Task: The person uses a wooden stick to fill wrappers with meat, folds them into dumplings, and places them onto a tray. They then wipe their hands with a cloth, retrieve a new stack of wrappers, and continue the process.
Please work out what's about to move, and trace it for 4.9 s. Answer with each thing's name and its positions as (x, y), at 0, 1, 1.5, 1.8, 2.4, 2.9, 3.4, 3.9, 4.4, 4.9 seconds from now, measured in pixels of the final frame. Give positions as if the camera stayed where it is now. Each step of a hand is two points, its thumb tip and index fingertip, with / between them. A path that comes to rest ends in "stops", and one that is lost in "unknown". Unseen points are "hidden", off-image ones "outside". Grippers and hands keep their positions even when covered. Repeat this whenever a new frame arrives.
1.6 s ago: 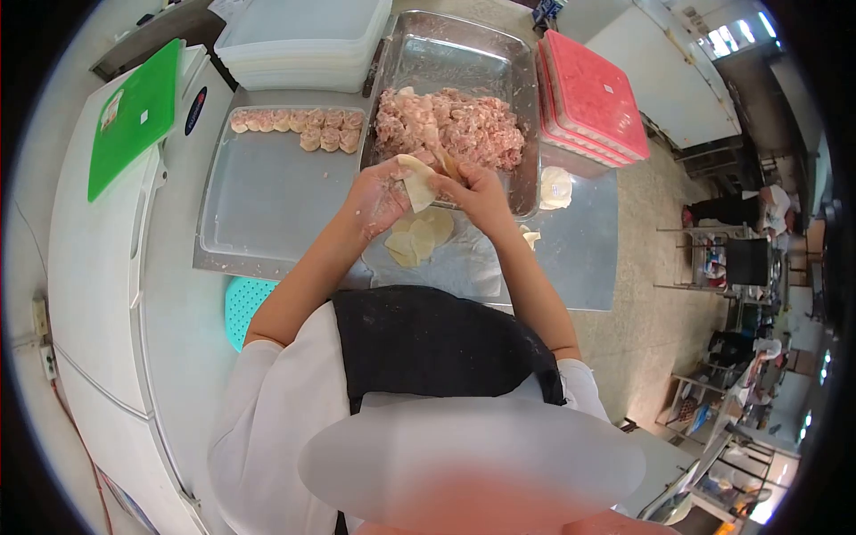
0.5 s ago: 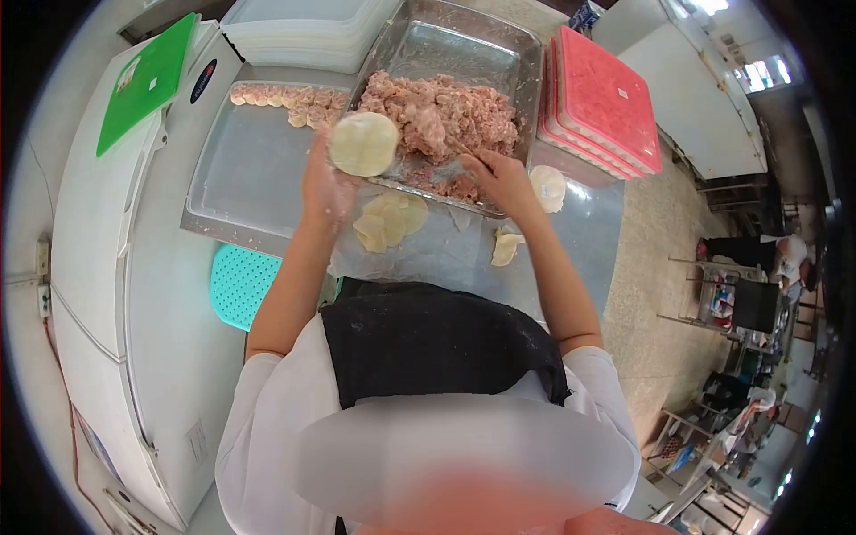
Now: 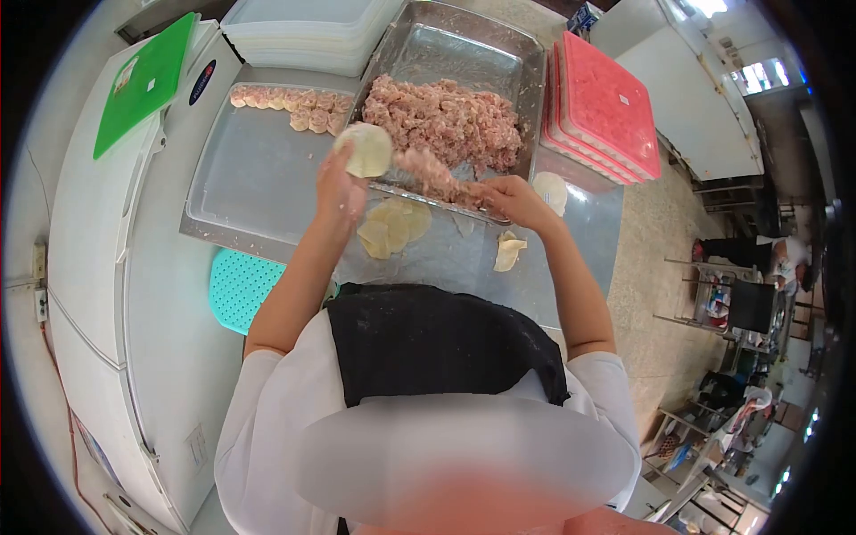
wooden stick: (455, 186) (491, 137) (500, 178) (493, 153) (507, 161) (406, 166) (326, 160) (426, 187) (487, 222) (497, 205)
round dumpling wrapper: (364, 150) (421, 120) (449, 169) (435, 141) (419, 136) (348, 129) (256, 140) (249, 134) (285, 114) (285, 118)
left hand: (345, 140)/(354, 129) (398, 106)/(419, 88) (462, 191)/(467, 156) (460, 163)/(440, 131) (446, 160)/(428, 126) (362, 166)/(376, 129) (267, 177)/(272, 142) (250, 148)/(247, 123) (292, 120)/(278, 91) (376, 208)/(380, 182)
right hand: (475, 196)/(474, 203) (522, 176)/(509, 158) (530, 199)/(519, 182) (516, 175)/(511, 162) (539, 185)/(540, 170) (436, 192)/(436, 175) (344, 181)/(357, 158) (434, 227)/(435, 218) (493, 274)/(490, 267) (527, 210)/(530, 213)

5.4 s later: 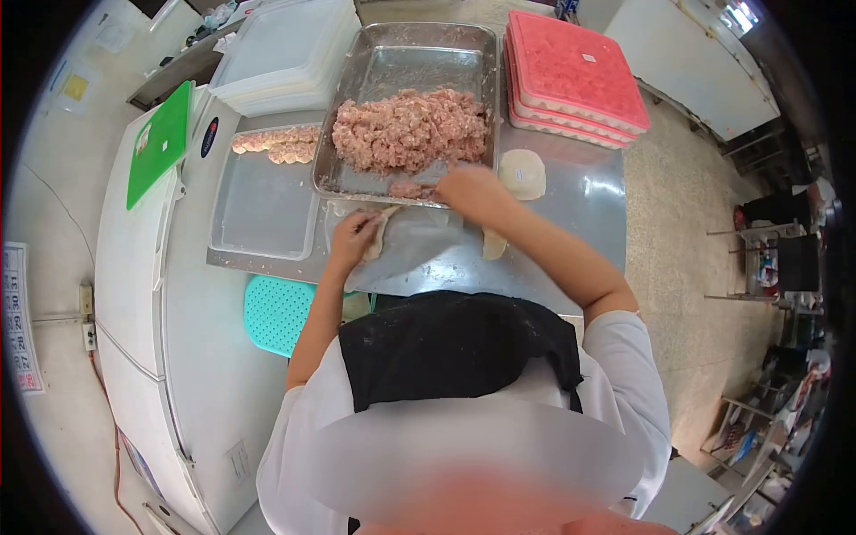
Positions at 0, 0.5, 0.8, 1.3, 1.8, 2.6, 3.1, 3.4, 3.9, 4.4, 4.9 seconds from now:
wooden stick: (425, 190) (420, 194) (391, 142) (374, 148) (393, 149) (460, 150) (412, 145) (417, 150) (356, 164) (415, 190) (449, 173)
round dumpling wrapper: (379, 231) (324, 188) (362, 140) (332, 141) (339, 135) (364, 143) (363, 142) (319, 146) (254, 155) (264, 153) (264, 155)
left hand: (379, 225)/(377, 222) (311, 184)/(315, 174) (325, 123)/(352, 112) (278, 120)/(328, 110) (347, 142)/(326, 89) (380, 163)/(365, 133) (379, 158)/(375, 136) (329, 163)/(334, 143) (255, 173)/(257, 151) (267, 162)/(253, 135) (340, 222)/(350, 207)
right hand: (448, 193)/(453, 194) (447, 194)/(457, 198) (406, 159)/(404, 160) (401, 174)/(408, 163) (423, 167)/(425, 170) (489, 165)/(489, 157) (448, 163)/(456, 146) (452, 169)/(456, 159) (375, 199)/(384, 184) (418, 239)/(422, 232) (475, 173)/(496, 179)

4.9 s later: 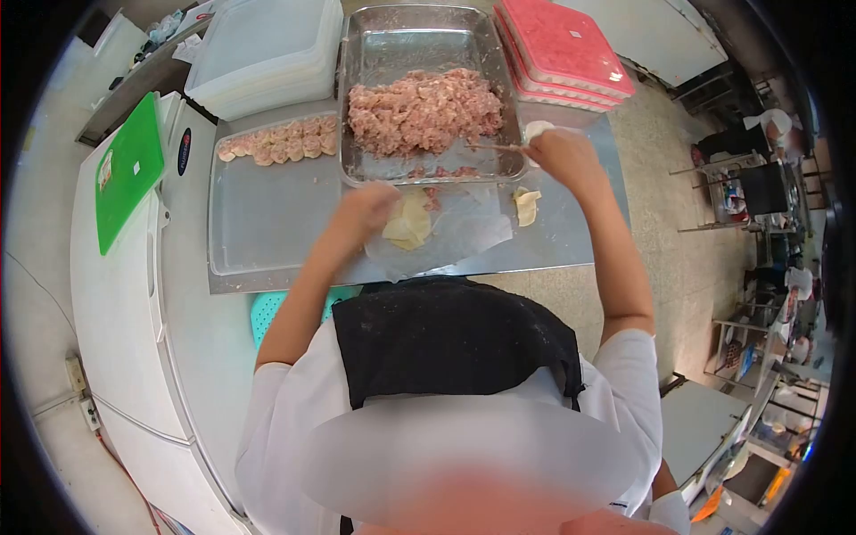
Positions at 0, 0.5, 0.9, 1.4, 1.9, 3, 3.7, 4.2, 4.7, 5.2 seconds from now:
wooden stick: (498, 147) (490, 168) (489, 166) (494, 149) (480, 131) (427, 134) (459, 156) (432, 167) (414, 144) (461, 123)
round dumpling wrapper: hidden hidden hidden hidden hidden hidden (420, 217) (392, 201) (382, 183) (402, 123)
left hand: (388, 210)/(396, 193) (441, 208)/(440, 201) (445, 181)/(442, 176) (416, 177)/(416, 164) (415, 205)/(415, 204) (402, 197)/(404, 170) (420, 224)/(419, 211) (387, 200)/(390, 191) (373, 179)/(382, 166) (352, 109)/(392, 93)
right hand: (527, 145)/(541, 150) (522, 169)/(523, 170) (521, 166)/(521, 165) (526, 142)/(536, 143) (506, 157)/(509, 160) (461, 146)/(463, 135) (483, 161)/(495, 164) (466, 178)/(470, 179) (438, 153)/(441, 163) (501, 143)/(497, 130)

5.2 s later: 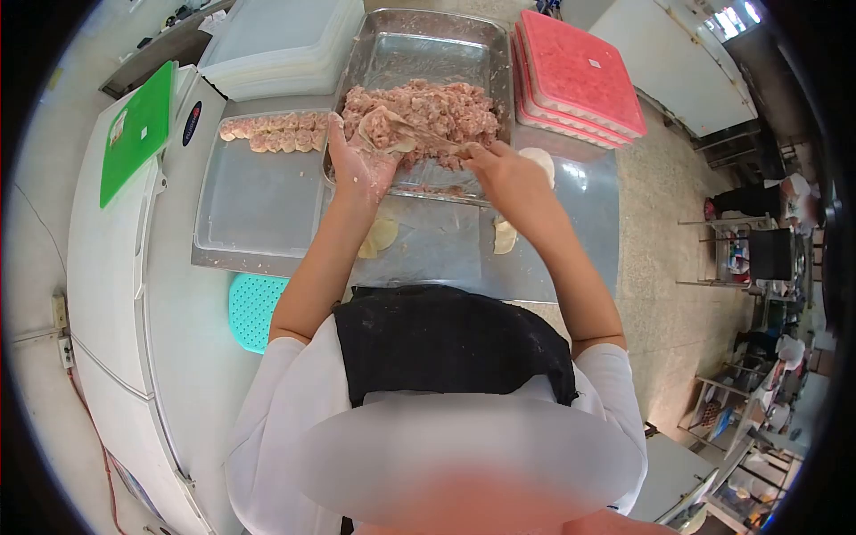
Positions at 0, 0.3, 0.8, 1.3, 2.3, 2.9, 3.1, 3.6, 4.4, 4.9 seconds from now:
wooden stick: (435, 140) (464, 136) (477, 133) (451, 130) (475, 136) (354, 162) (310, 163) (423, 185) (492, 171) (463, 178)
round dumpling wrapper: (380, 132) (403, 122) (443, 113) (398, 117) (398, 121) (305, 155) (262, 168) (235, 156) (245, 146) (245, 146)
left hand: (331, 113)/(377, 100) (342, 111)/(387, 92) (411, 100)/(432, 81) (343, 106)/(390, 95) (420, 137)/(398, 100) (328, 186)/(329, 143) (285, 192)/(279, 154) (243, 168)/(233, 146) (286, 190)/(287, 166) (376, 235)/(381, 220)
right hand: (472, 167)/(473, 152) (500, 166)/(500, 148) (509, 153)/(500, 134) (489, 153)/(483, 138) (506, 148)/(506, 137) (398, 183)/(403, 162) (356, 190)/(356, 163) (435, 233)/(435, 223) (506, 169)/(519, 177) (494, 180)/(496, 182)

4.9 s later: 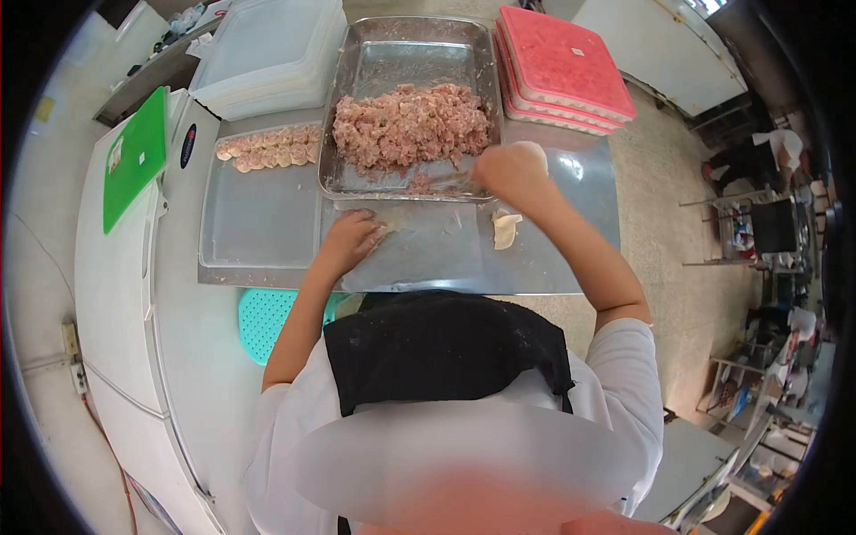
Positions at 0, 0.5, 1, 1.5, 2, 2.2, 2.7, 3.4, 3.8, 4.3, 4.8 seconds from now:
wooden stick: (456, 177) (457, 144) (424, 188) (371, 171) (399, 148) (417, 144) (462, 140) (444, 129) (460, 130) (380, 168) (361, 156)
round dumpling wrapper: (380, 233) (364, 223) (306, 188) (281, 158) (357, 141) (366, 136) (413, 122) (387, 135) (384, 147) (333, 160) (244, 180)
left hand: (376, 240)/(380, 225) (345, 205)/(354, 199) (280, 182)/(291, 169) (263, 154)/(268, 142) (312, 127)/(349, 115) (312, 112)/(360, 103) (424, 133)/(410, 89) (414, 139)/(401, 122) (406, 153)/(388, 112) (356, 188)/(350, 153) (252, 198)/(245, 178)
right hand: (487, 176)/(489, 177) (496, 147)/(498, 149) (450, 197)/(455, 199) (390, 181)/(400, 188) (438, 177)/(442, 162) (460, 170)/(459, 154) (502, 157)/(493, 169) (483, 138)/(476, 125) (503, 148)/(496, 136) (429, 182)/(424, 163) (387, 184)/(388, 167)

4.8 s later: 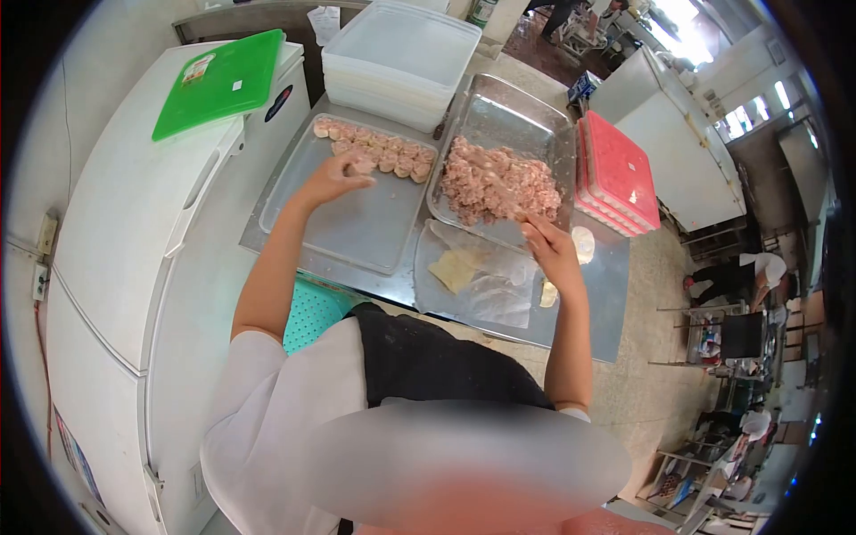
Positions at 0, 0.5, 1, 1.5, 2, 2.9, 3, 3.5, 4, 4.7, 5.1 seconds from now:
wooden stick: (508, 198) (535, 225) (573, 209) (552, 246) (548, 243) (528, 186) (516, 174) (538, 198) (587, 217) (553, 209) (552, 220)
round dumpling wrapper: (361, 165) (329, 142) stops
round dumpling wrapper: hidden hidden (465, 266) (472, 264) (490, 251) (488, 170) (506, 166) (499, 176) (566, 195) (511, 187) (525, 204)
left hand: (368, 186)/(359, 164) (332, 146)/(323, 121) (391, 172)/(396, 151) (463, 281)/(462, 273) (472, 232)/(475, 229) (483, 165)/(482, 155) (493, 149)/(502, 150) (467, 133)/(495, 143) (561, 211)/(574, 165) (525, 208)/(506, 183) (533, 227)/(532, 195)
right hand: (526, 228)/(523, 215) (543, 261)/(534, 258) (595, 217)/(598, 224) (577, 252)/(577, 252) (572, 246)/(572, 248) (542, 205)/(528, 212) (527, 203)/(513, 207) (560, 225)/(563, 218) (607, 236)/(597, 232) (573, 221)/(571, 212) (580, 239)/(573, 227)

